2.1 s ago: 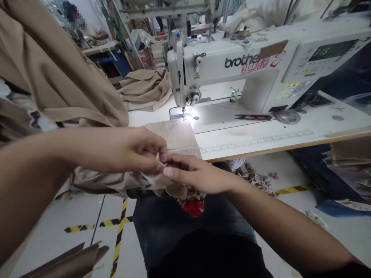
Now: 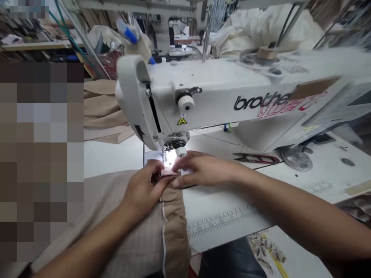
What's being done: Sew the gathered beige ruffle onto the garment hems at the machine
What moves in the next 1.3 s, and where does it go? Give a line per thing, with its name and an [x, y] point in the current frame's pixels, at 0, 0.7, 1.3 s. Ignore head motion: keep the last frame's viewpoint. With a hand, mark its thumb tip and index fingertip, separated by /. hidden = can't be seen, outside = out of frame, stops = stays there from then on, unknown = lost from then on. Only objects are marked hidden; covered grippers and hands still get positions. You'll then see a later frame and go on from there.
gathered beige ruffle strip: [173, 220] [176, 213] [172, 211]
beige pinstriped garment panel: [113, 205] [112, 199] [103, 196]
left hand: [169, 176]/[163, 173] [170, 170]/[165, 162] [171, 196]/[174, 173]
right hand: [172, 184]/[171, 172] [173, 162]/[175, 163] [168, 164]/[177, 159]

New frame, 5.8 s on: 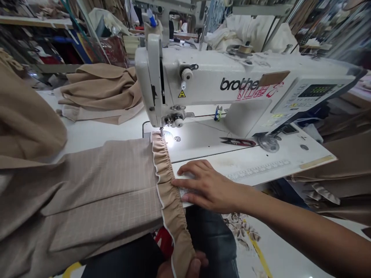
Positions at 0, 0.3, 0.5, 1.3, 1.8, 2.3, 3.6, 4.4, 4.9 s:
gathered beige ruffle strip: [168, 197] [167, 184] [168, 184] [166, 177] [166, 176] [165, 174] hidden [163, 172] [164, 170]
beige pinstriped garment panel: [99, 197] [99, 197] [108, 171] [106, 168] [106, 160] [105, 153] hidden [99, 158] [108, 153]
right hand: [182, 199]/[171, 183] [180, 198]/[172, 184] [179, 198]/[171, 185] [173, 181]/[167, 168] [169, 171]/[166, 160] [166, 160]/[164, 151] [178, 148]/[167, 141] [170, 163]/[163, 158] [169, 158]/[162, 151]

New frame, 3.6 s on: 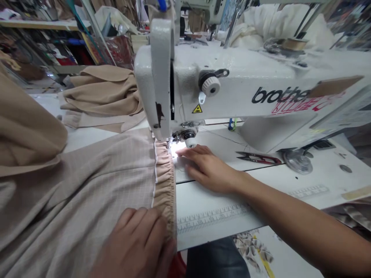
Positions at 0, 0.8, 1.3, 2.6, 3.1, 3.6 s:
gathered beige ruffle strip: hidden [168, 198] [169, 194] [169, 200] [171, 213] [169, 188]
beige pinstriped garment panel: hidden [93, 180] [104, 171] [96, 199] stops
right hand: [187, 166]/[174, 155] [177, 187]/[169, 177] [176, 179]/[168, 167] [197, 231]/[177, 195] [182, 233]/[170, 198] [182, 217]/[174, 195]

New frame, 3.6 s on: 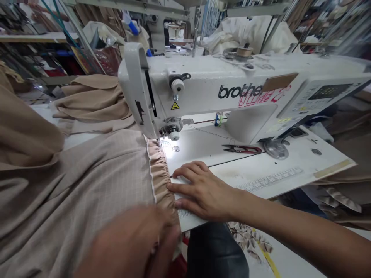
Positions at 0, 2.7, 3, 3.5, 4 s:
gathered beige ruffle strip: [161, 181] [158, 187] [161, 194] [161, 183] [161, 178]
beige pinstriped garment panel: [93, 185] [93, 185] [94, 171] [99, 165] [99, 159]
right hand: [173, 204]/[166, 188] [172, 189]/[164, 180] [173, 188]/[164, 178] [169, 178]/[162, 169] [166, 168]/[160, 159]

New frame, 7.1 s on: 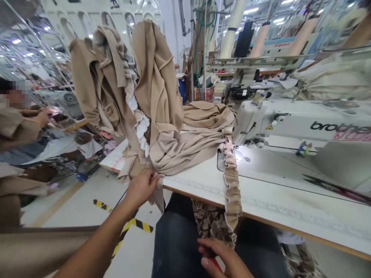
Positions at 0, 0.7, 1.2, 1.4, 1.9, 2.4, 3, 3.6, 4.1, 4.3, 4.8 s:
gathered beige ruffle strip: [231, 181] [231, 181] [231, 181] [231, 181] [231, 181] [231, 181] [246, 178] [239, 171] [238, 165] [234, 162] [236, 168]
beige pinstriped garment panel: [183, 151] [199, 137] [194, 132] stops
beige pinstriped garment panel: [145, 170] [166, 201] [177, 189] [170, 185] [192, 177] [202, 197] [206, 187] [219, 173] [222, 169] stops
left hand: [160, 174]/[154, 177] [189, 149]/[189, 144] [177, 163]/[166, 168] unknown

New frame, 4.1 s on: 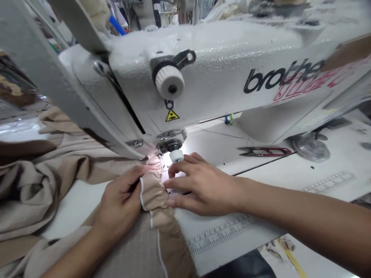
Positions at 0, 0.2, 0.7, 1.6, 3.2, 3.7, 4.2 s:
gathered beige ruffle strip: [161, 212] [155, 208] [162, 215] [169, 220] [171, 218] [174, 215] [177, 224]
beige pinstriped garment panel: [130, 251] [126, 253] [127, 250] [121, 243] [134, 246] [140, 245] [126, 275]
left hand: [152, 175]/[157, 170] [150, 176]/[155, 174] [153, 180]/[159, 174] [151, 197]/[165, 182] [153, 188]/[166, 178] [154, 180]/[166, 170] [156, 178]/[166, 169]
right hand: [166, 206]/[161, 188] [169, 231]/[161, 210] [166, 194]/[165, 177] [165, 194]/[162, 177] unknown

